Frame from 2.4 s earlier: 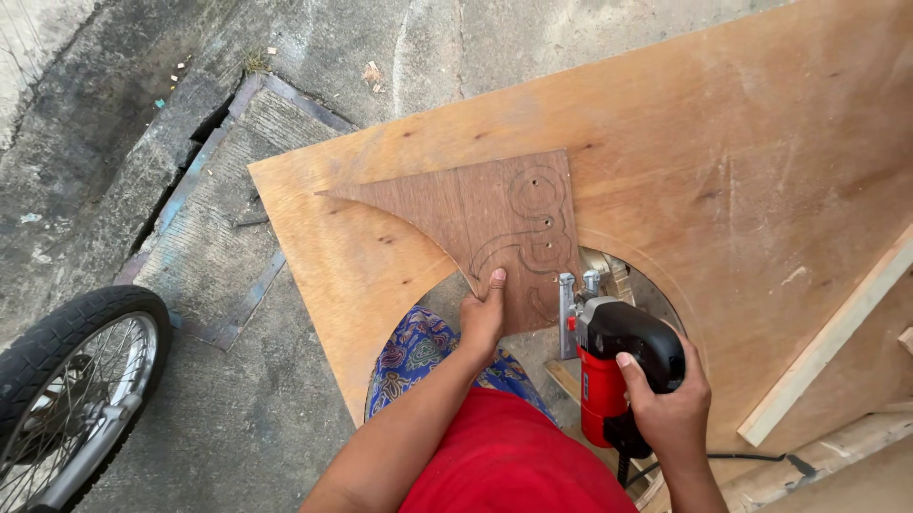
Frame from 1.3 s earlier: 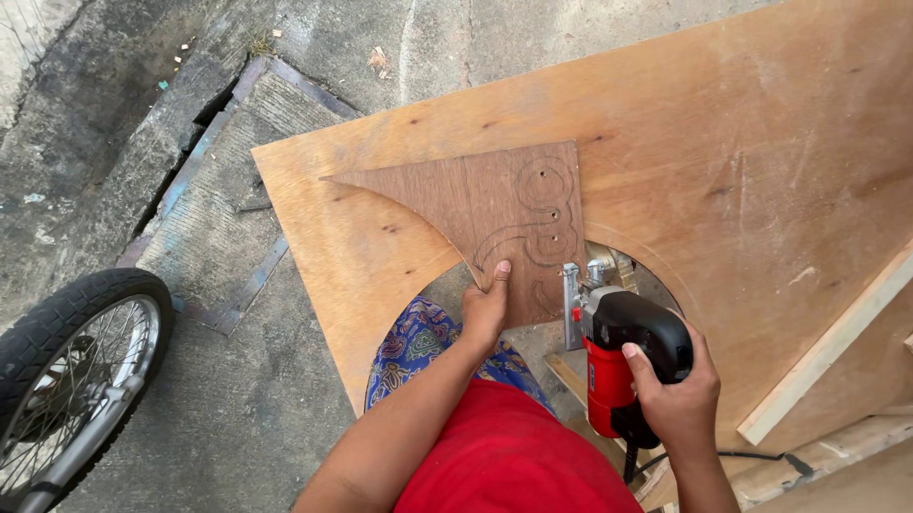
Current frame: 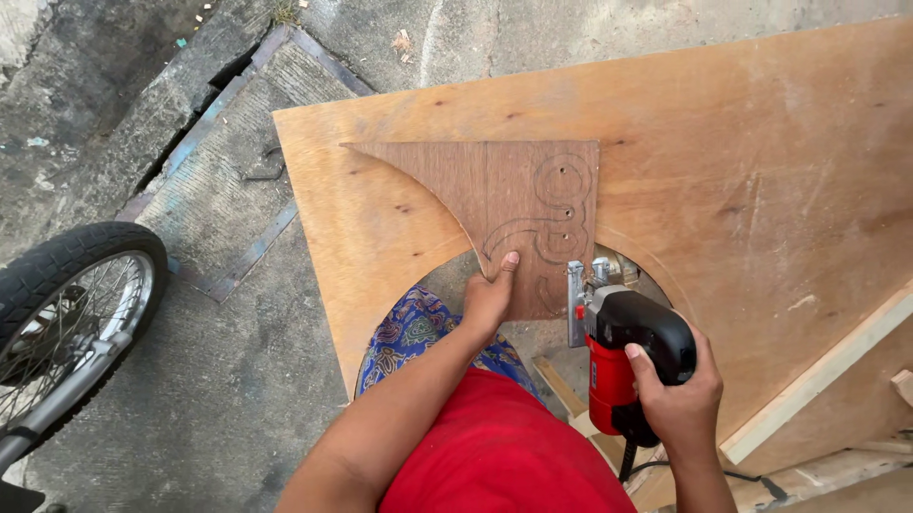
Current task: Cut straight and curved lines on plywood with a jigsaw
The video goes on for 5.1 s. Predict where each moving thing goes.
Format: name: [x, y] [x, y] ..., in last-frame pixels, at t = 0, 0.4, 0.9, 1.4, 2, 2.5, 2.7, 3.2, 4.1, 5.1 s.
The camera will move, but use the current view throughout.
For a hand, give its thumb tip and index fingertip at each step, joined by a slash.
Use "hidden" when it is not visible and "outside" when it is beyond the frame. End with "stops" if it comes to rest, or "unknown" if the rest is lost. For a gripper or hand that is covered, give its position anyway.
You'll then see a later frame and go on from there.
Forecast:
red and black jigsaw: [626, 349] [628, 348] [627, 344] [628, 343] [629, 342] [630, 339] [629, 339] [631, 338] stops
right hand: [632, 350]/[668, 319] [633, 349]/[668, 318] [634, 347]/[667, 316] [635, 346]/[665, 312] [637, 343]/[665, 309] [636, 341]/[664, 306] [635, 340]/[663, 304] [636, 339]/[664, 300] [636, 337]/[663, 296] [636, 333]/[664, 288]

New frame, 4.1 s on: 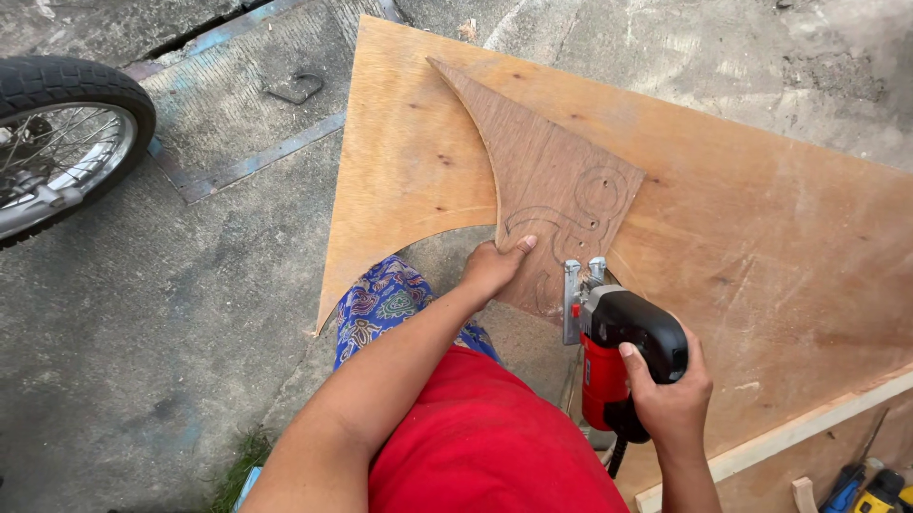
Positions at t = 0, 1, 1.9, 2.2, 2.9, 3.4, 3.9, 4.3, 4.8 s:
red and black jigsaw: [622, 345] [623, 341] [625, 332] [627, 328] [631, 323] [636, 321] [637, 323] [633, 322] [695, 363]
left hand: [534, 237]/[516, 251] [535, 237]/[514, 253] [534, 236]/[517, 248] [535, 234]/[513, 249] [536, 234]/[520, 248] [538, 234]/[522, 249] [538, 234]/[517, 250] [545, 254]/[522, 250] [540, 251]/[513, 242]
right hand: [628, 347]/[664, 318] [629, 343]/[667, 311] [630, 340]/[663, 304] [631, 338]/[665, 301] [633, 341]/[670, 301] [631, 341]/[672, 301] [635, 342]/[674, 303] [630, 342]/[671, 300] [701, 383]/[738, 344]

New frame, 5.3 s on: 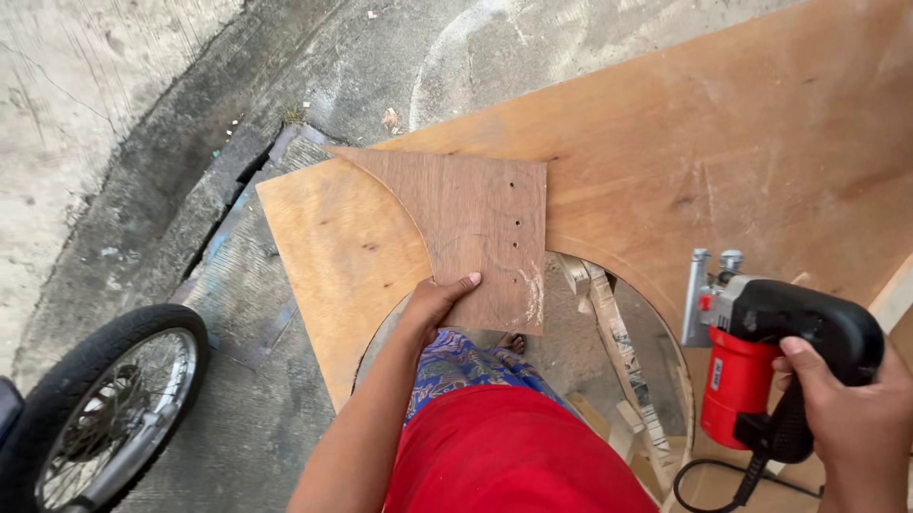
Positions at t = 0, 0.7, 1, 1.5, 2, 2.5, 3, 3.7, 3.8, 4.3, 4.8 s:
red and black jigsaw: [763, 339] [766, 372] [748, 380] [760, 409] [741, 450] [713, 461] [714, 449] [746, 486] [751, 497] outside outside
pointed plywood piece with drawn scroll pattern: [472, 221] [479, 216] [479, 216] [479, 216] [479, 216] [479, 217] [470, 214] [561, 233] [598, 247] [684, 292] [701, 297]
left hand: [482, 277]/[471, 275] [480, 302]/[464, 303] [577, 329]/[566, 277] [601, 386]/[617, 343] [567, 415]/[579, 400] [514, 307]/[516, 299] [478, 300]/[454, 315] [546, 305]/[542, 303] [574, 314]/[570, 310] [651, 332]/[645, 327] [668, 340]/[641, 337]
right hand: [789, 337]/[808, 330] [784, 370]/[802, 361] [769, 384]/[789, 366] [770, 417]/[796, 396] [750, 457]/[795, 442] [720, 468]/[766, 454] [712, 455]/[762, 436] [740, 496]/[786, 483] [743, 508]/[794, 501] outside outside

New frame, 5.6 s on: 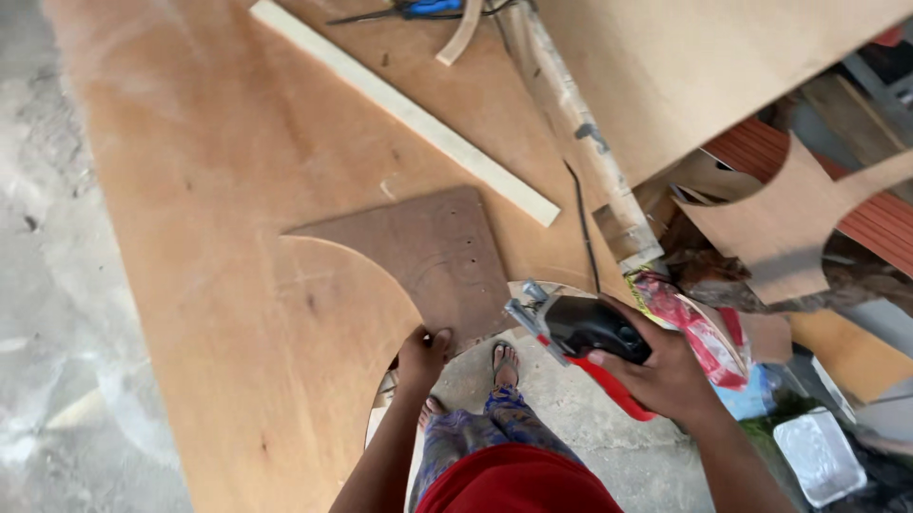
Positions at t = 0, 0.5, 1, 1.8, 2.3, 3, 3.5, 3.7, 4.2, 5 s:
red and black jigsaw: [588, 335] [594, 319] [588, 296] [555, 276] [544, 290] [528, 300] [531, 298] [531, 302] stops
pointed plywood piece with drawn scroll pattern: [427, 261] [431, 255] [434, 236] stops
left hand: [445, 333]/[441, 336] [440, 334]/[436, 346] [437, 314]/[429, 326] [433, 276]/[398, 254] [437, 276]/[403, 255] stops
right hand: [592, 355]/[600, 297] [601, 339]/[601, 281] [620, 321]/[588, 267] [604, 286]/[545, 261] [591, 298]/[533, 286] [563, 312]/[517, 291] [566, 311]/[520, 288] [563, 312]/[517, 288] [560, 313]/[515, 288] [557, 321]/[515, 291]

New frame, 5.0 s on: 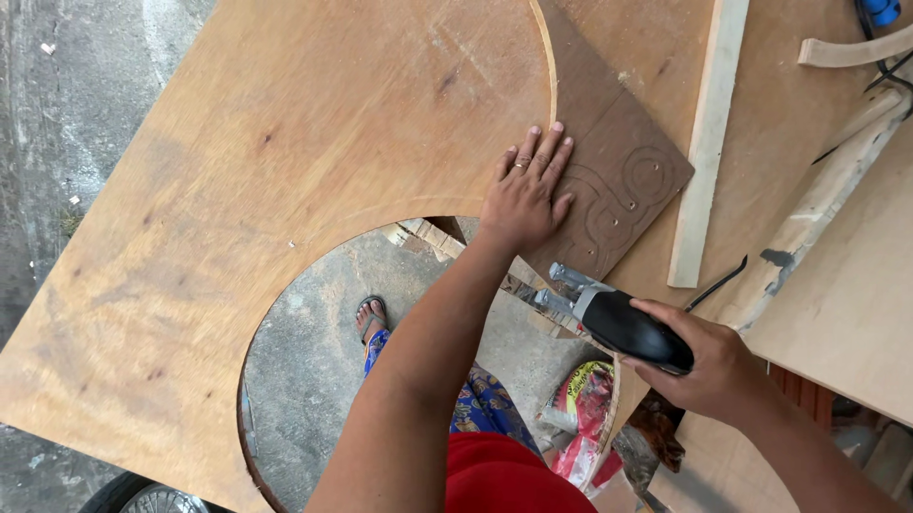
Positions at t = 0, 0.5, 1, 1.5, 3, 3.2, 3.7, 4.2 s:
red and black jigsaw: [622, 323] [619, 326] [617, 327] [613, 329] [606, 330] [606, 330] [602, 327] [599, 326]
right hand: [628, 368]/[632, 304] [623, 367]/[631, 305] [621, 368]/[633, 306] [619, 364]/[633, 306] [601, 360]/[627, 310] [598, 358]/[626, 309] [594, 352]/[628, 303] [586, 347]/[627, 301]

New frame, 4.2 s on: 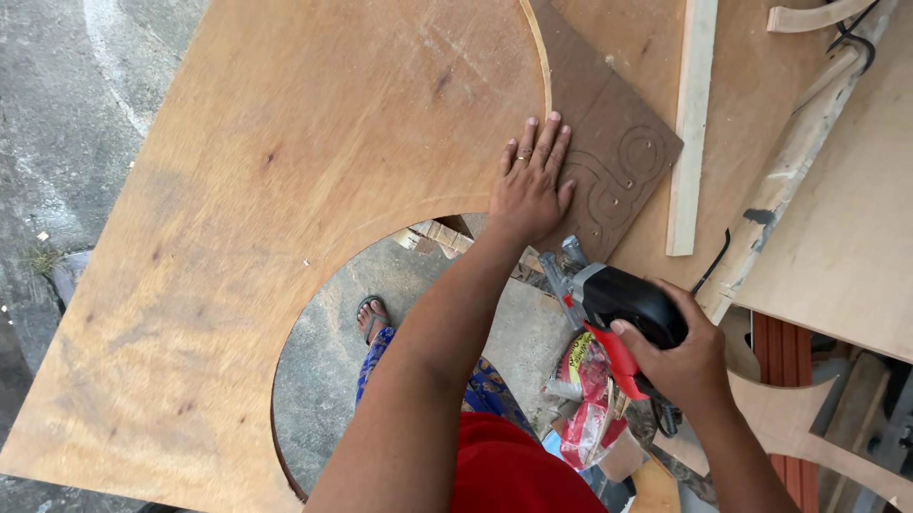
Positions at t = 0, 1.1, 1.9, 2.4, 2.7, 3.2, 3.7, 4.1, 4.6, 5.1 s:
red and black jigsaw: [622, 306] [617, 302] [644, 292] [631, 290] [633, 284] [631, 286] [628, 286] [627, 297] [633, 301] [632, 306]
pointed plywood piece with drawn scroll pattern: [599, 148] [607, 137] [611, 153] [596, 154] [590, 152] [596, 148] [594, 150] [592, 150] [581, 153] [578, 153]
left hand: [571, 185]/[567, 127] [574, 185]/[572, 126] [585, 173]/[577, 117] [592, 107]/[582, 98] [590, 88]/[586, 56] [605, 81]/[586, 48] [602, 81]/[582, 46] [590, 96]/[573, 49] [569, 104]/[538, 57] [570, 107]/[540, 60]
right hand: [612, 327]/[646, 280] [610, 321]/[654, 279] [627, 314]/[654, 275] [616, 311]/[645, 271] [614, 313]/[646, 270] [610, 314]/[653, 271] [607, 317]/[653, 270] [611, 332]/[646, 284] [627, 337]/[651, 286] [629, 338]/[649, 290]

